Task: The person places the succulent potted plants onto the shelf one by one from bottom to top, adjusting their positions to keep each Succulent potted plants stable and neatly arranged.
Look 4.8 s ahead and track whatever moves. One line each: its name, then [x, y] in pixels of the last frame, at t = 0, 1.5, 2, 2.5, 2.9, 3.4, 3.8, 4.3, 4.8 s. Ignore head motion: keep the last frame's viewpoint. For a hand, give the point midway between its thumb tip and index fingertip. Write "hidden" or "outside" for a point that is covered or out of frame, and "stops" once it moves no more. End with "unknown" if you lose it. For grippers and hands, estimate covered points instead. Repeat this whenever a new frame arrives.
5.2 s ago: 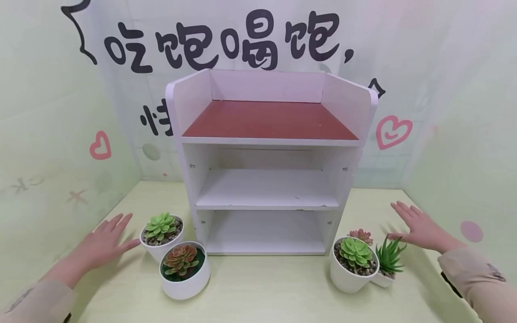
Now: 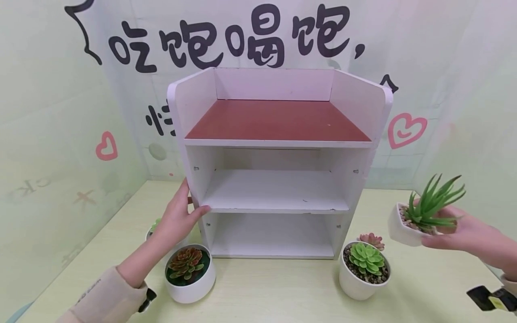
spiky green succulent in square white pot: [420, 218] [324, 241] [294, 248] [274, 251] [259, 244] [248, 242] [242, 238] [239, 231] [234, 229]
right hand: [411, 220] [313, 246] [286, 252] [268, 256] [254, 250] [243, 248] [237, 243] [231, 234] [229, 231]

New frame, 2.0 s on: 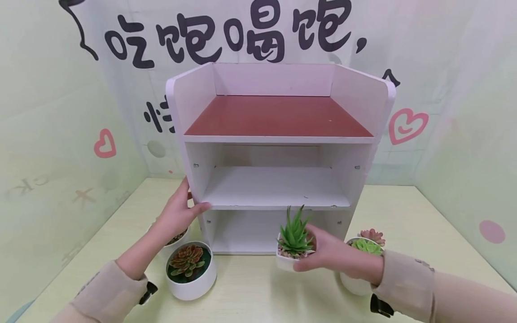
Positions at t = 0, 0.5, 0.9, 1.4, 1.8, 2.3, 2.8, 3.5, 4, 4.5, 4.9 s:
spiky green succulent in square white pot: [294, 245] [275, 248] [260, 241] [248, 239] [242, 235] [239, 228] [235, 226] [231, 227] stops
right hand: [286, 249] [268, 253] [254, 247] [244, 245] [237, 240] [231, 231] [229, 227] [226, 230] [225, 230] [233, 229] [226, 249]

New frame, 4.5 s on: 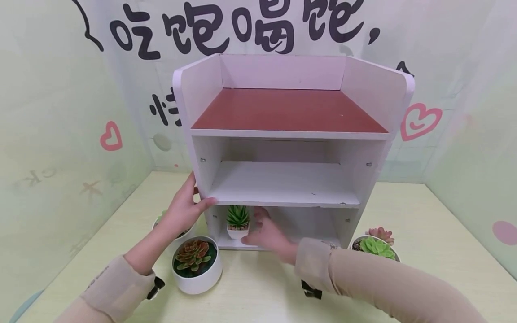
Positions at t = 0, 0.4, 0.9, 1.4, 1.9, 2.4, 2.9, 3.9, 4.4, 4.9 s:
right hand: [240, 224] [233, 244] [238, 233] [233, 225] [232, 226] [238, 220] [222, 257] [191, 258] [185, 258] [184, 260]

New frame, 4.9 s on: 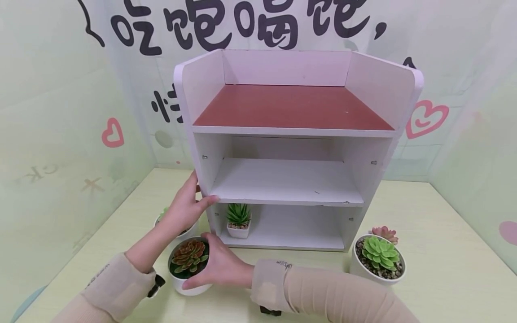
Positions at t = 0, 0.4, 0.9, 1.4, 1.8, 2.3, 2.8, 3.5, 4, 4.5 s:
red-brown succulent in round white pot: [191, 265] [193, 266] [211, 268] [244, 268] [266, 255] [286, 225] [294, 217] [295, 218] [295, 222] [295, 223]
right hand: [185, 257] [187, 258] [205, 258] [239, 257] [260, 246] [278, 215] [285, 205] [289, 205] [290, 211] [289, 213]

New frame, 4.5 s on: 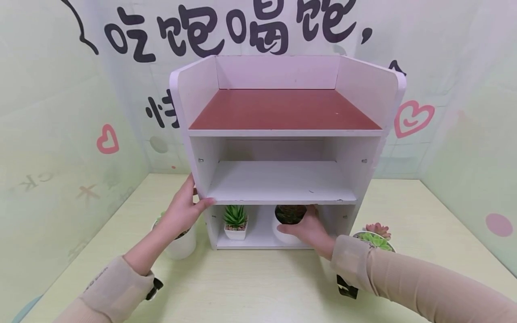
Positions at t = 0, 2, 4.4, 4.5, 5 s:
pink succulent in square white pot: [377, 231] [377, 231] hidden hidden [397, 222]
right hand: [285, 213] [391, 218] unknown

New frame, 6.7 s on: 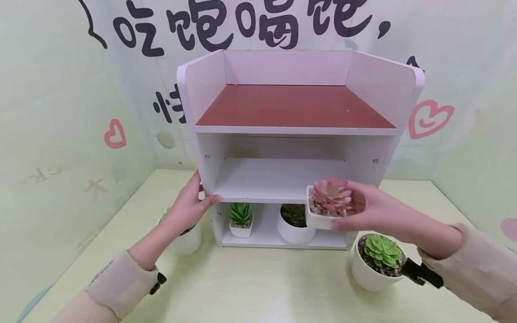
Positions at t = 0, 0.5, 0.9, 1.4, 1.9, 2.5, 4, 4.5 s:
pink succulent in square white pot: [329, 205] [296, 175] [281, 164] [262, 155] [249, 154] [241, 166] stops
right hand: [319, 206] [287, 177] [273, 168] [253, 158] [241, 157] [235, 169] [256, 163] [318, 174]

